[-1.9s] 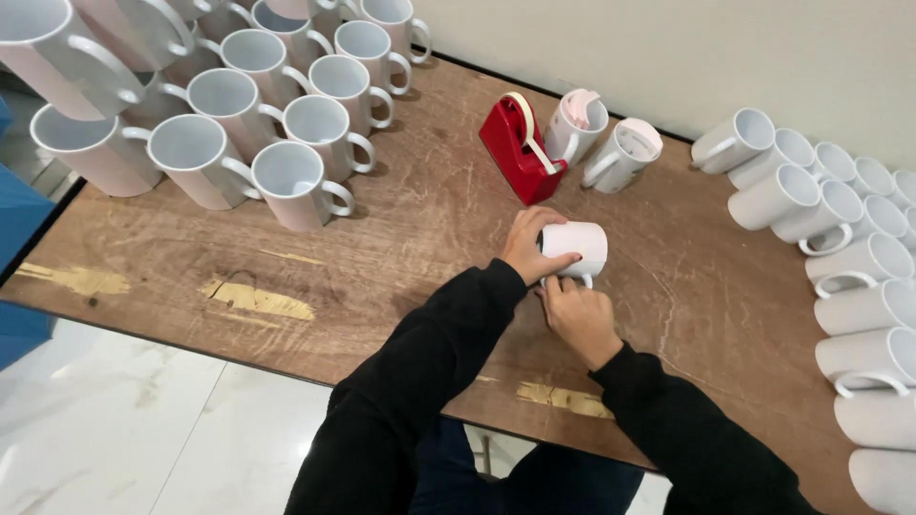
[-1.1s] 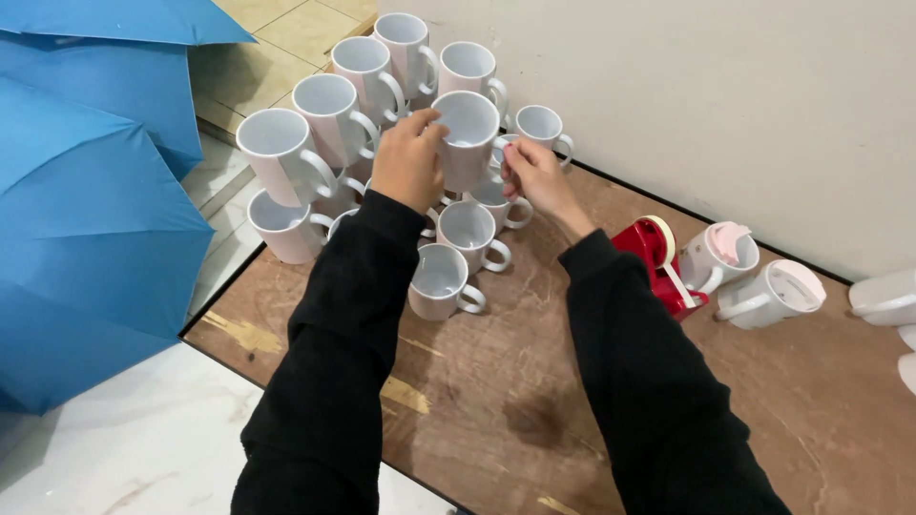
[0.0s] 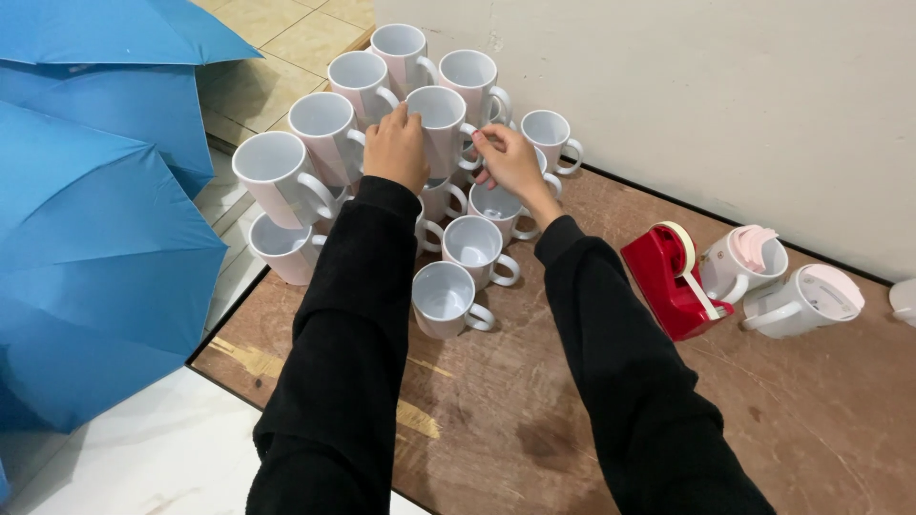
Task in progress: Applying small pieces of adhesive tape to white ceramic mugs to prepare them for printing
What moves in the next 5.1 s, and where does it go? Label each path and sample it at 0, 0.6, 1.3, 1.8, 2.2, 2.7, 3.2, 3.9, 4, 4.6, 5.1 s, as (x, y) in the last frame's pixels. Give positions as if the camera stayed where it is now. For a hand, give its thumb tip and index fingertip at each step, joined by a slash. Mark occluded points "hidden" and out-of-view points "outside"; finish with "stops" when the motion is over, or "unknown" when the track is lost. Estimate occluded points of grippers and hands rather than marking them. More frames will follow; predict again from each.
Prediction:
white ceramic mug: (438, 127) (419, 130) stops
white ceramic mug: (905, 300) (905, 300) outside outside outside (720, 441) (726, 447) (723, 445) (724, 445) (725, 445) (719, 431)
pale pink transfer paper: hidden hidden hidden hidden hidden hidden hidden (772, 267) (774, 267) (841, 388) (748, 464)
left hand: (409, 150)/(415, 118) (701, 288)/(722, 263) outside outside outside (755, 494)/(738, 454) (755, 491)/(735, 451) (758, 488)/(735, 449) (759, 489)/(736, 450) (752, 514)/(728, 430) (725, 471)/(722, 439)
right hand: (475, 134)/(473, 139) (733, 303)/(727, 287) outside outside outside (756, 456)/(750, 419) (816, 450)/(816, 406) (768, 286)/(761, 286) (774, 285)/(771, 285) (907, 359)/(901, 356) (764, 441)/(775, 434)

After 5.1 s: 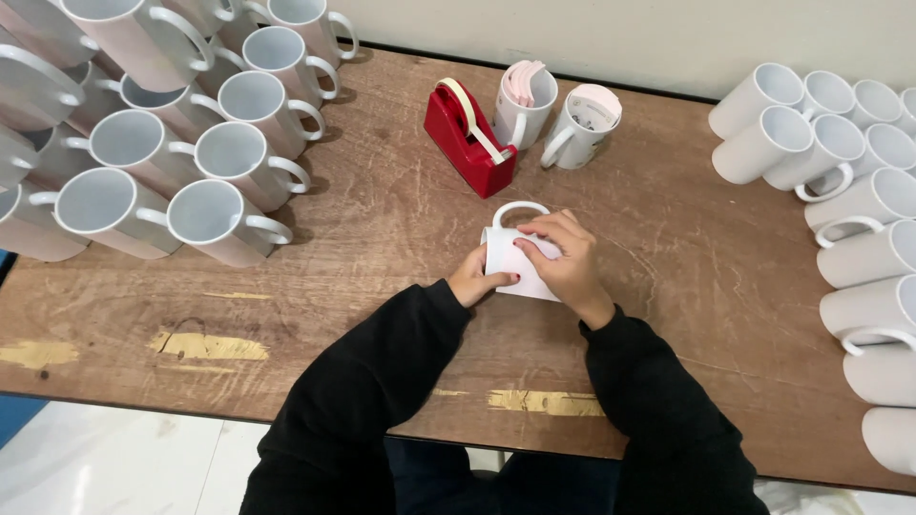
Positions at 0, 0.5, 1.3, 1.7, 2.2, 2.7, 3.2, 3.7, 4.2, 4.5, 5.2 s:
left hand: (521, 282)/(518, 257) (514, 276)/(515, 257) (524, 292)/(520, 232) (524, 291)/(522, 233) stops
right hand: (514, 238)/(518, 228) (544, 286)/(546, 244) (537, 290)/(543, 242) (537, 292)/(542, 243) (537, 293)/(550, 236) (544, 294)/(557, 236) stops

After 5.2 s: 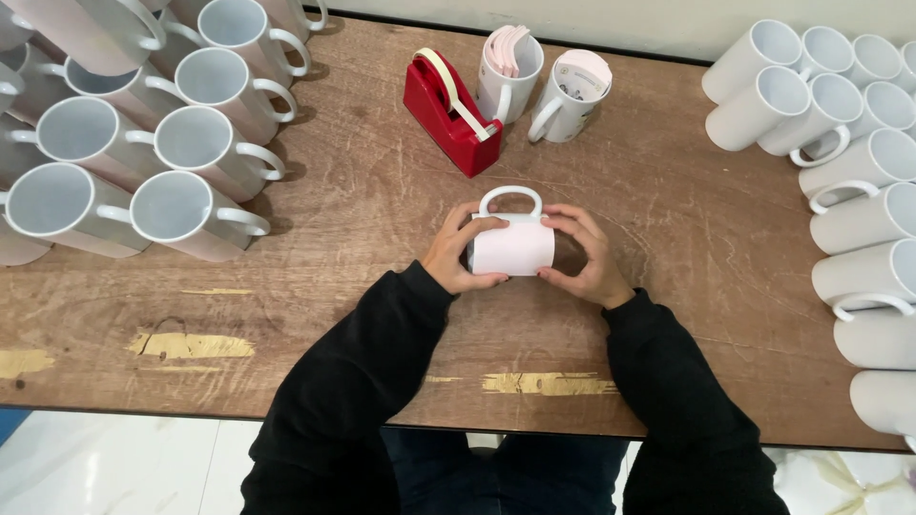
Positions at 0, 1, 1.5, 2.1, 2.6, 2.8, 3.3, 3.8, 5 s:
right hand: (534, 272)/(542, 219) (532, 277)/(544, 215) (532, 277)/(545, 219) (552, 255)/(548, 215) (552, 254)/(549, 214) (552, 255)/(551, 209) (547, 165)/(543, 141) (479, 129)/(476, 126) (497, 154)/(500, 152)

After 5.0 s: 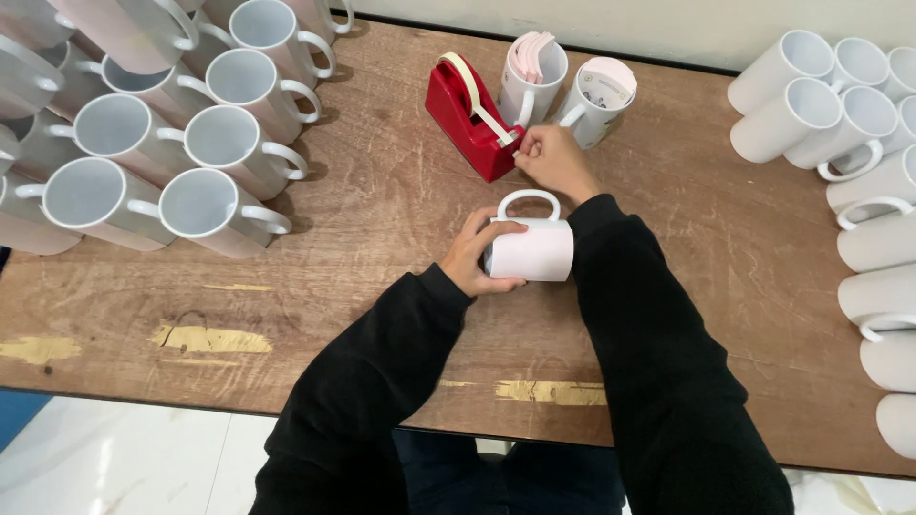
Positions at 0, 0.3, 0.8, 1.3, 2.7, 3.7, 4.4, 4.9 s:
small piece of adhesive tape: (518, 153) (562, 159) (540, 225) (537, 225) (534, 223) (536, 222) stops
small piece of adhesive tape: hidden hidden hidden hidden hidden (514, 144) (583, 226) (542, 270)
right hand: (518, 160)/(522, 159) (563, 150)/(563, 147) (542, 235)/(544, 225) (531, 239)/(540, 216) (506, 135)/(503, 127) (516, 149)/(513, 145) (585, 222)/(586, 213) (545, 268)/(568, 254)

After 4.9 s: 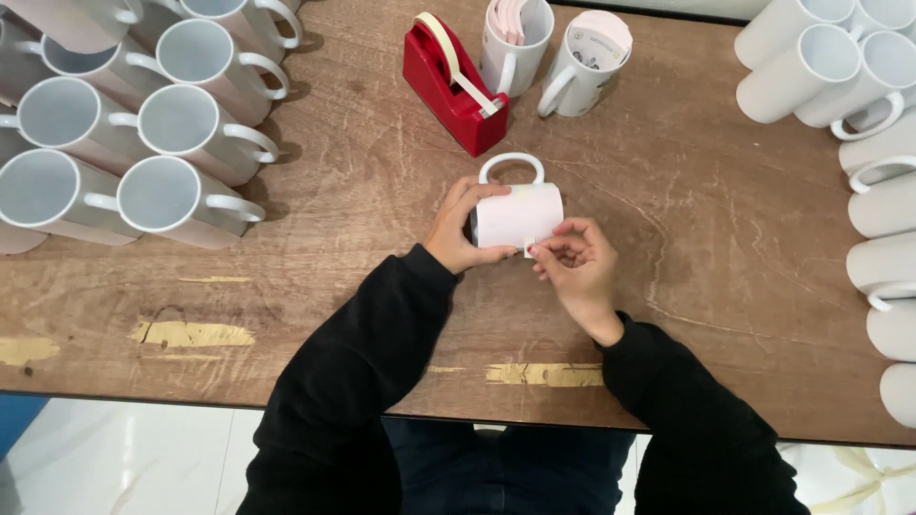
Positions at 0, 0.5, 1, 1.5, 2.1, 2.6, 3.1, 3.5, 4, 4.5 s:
white ceramic mug: (518, 215) (517, 216) (517, 218) (518, 219) (518, 222) (519, 232) (518, 233) (525, 227) (523, 231) (521, 214)
pale pink transfer paper: (518, 219) (517, 220) (517, 221) (518, 221) (518, 227) (518, 241) (518, 245) (520, 251) hidden hidden
small piece of adhesive tape: (524, 190) (521, 189) hidden hidden hidden (526, 218) (526, 226) (528, 244) hidden hidden
left hand: (516, 254)/(508, 189) (514, 256)/(506, 192) (516, 257)/(507, 193) (516, 259)/(509, 196) (515, 263)/(509, 199) (506, 271)/(492, 185) (491, 276)/(496, 186) (468, 231)/(478, 162) (495, 234)/(493, 223) (495, 233)/(492, 222)
right hand: (533, 247)/(557, 231) (522, 245)/(550, 242) (517, 234)/(525, 192) (512, 247)/(527, 201) (511, 255)/(540, 217) (539, 276)/(571, 185) (540, 272)/(550, 197) (545, 260)/(564, 212) (569, 220)/(577, 214) (550, 240)/(563, 181)

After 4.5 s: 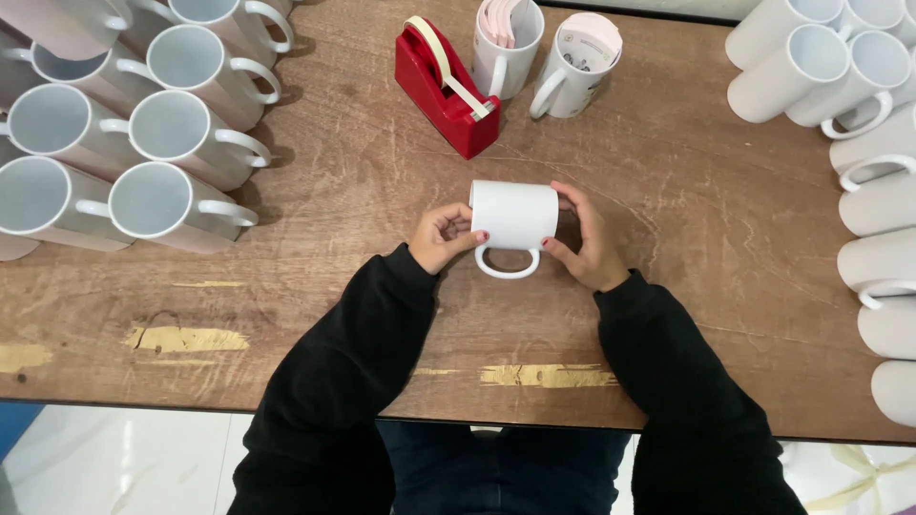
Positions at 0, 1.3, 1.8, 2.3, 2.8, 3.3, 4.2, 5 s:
pale pink transfer paper: hidden (596, 27) (513, 193) (509, 198) (513, 208) (515, 210) (505, 212) (505, 213)
left hand: (489, 234)/(486, 223) (489, 242)/(496, 232) (491, 240)/(494, 230) (479, 221)/(478, 241) (495, 222)/(468, 159) (513, 232)/(501, 186) (510, 235)/(498, 189) (504, 237)/(492, 188)
right hand: (543, 241)/(555, 181) (622, 29)/(615, 36) (504, 207)/(495, 194) (527, 208)/(539, 164) (525, 238)/(532, 186) (529, 243)/(536, 183) (473, 107)/(471, 104) (484, 118)/(485, 121)

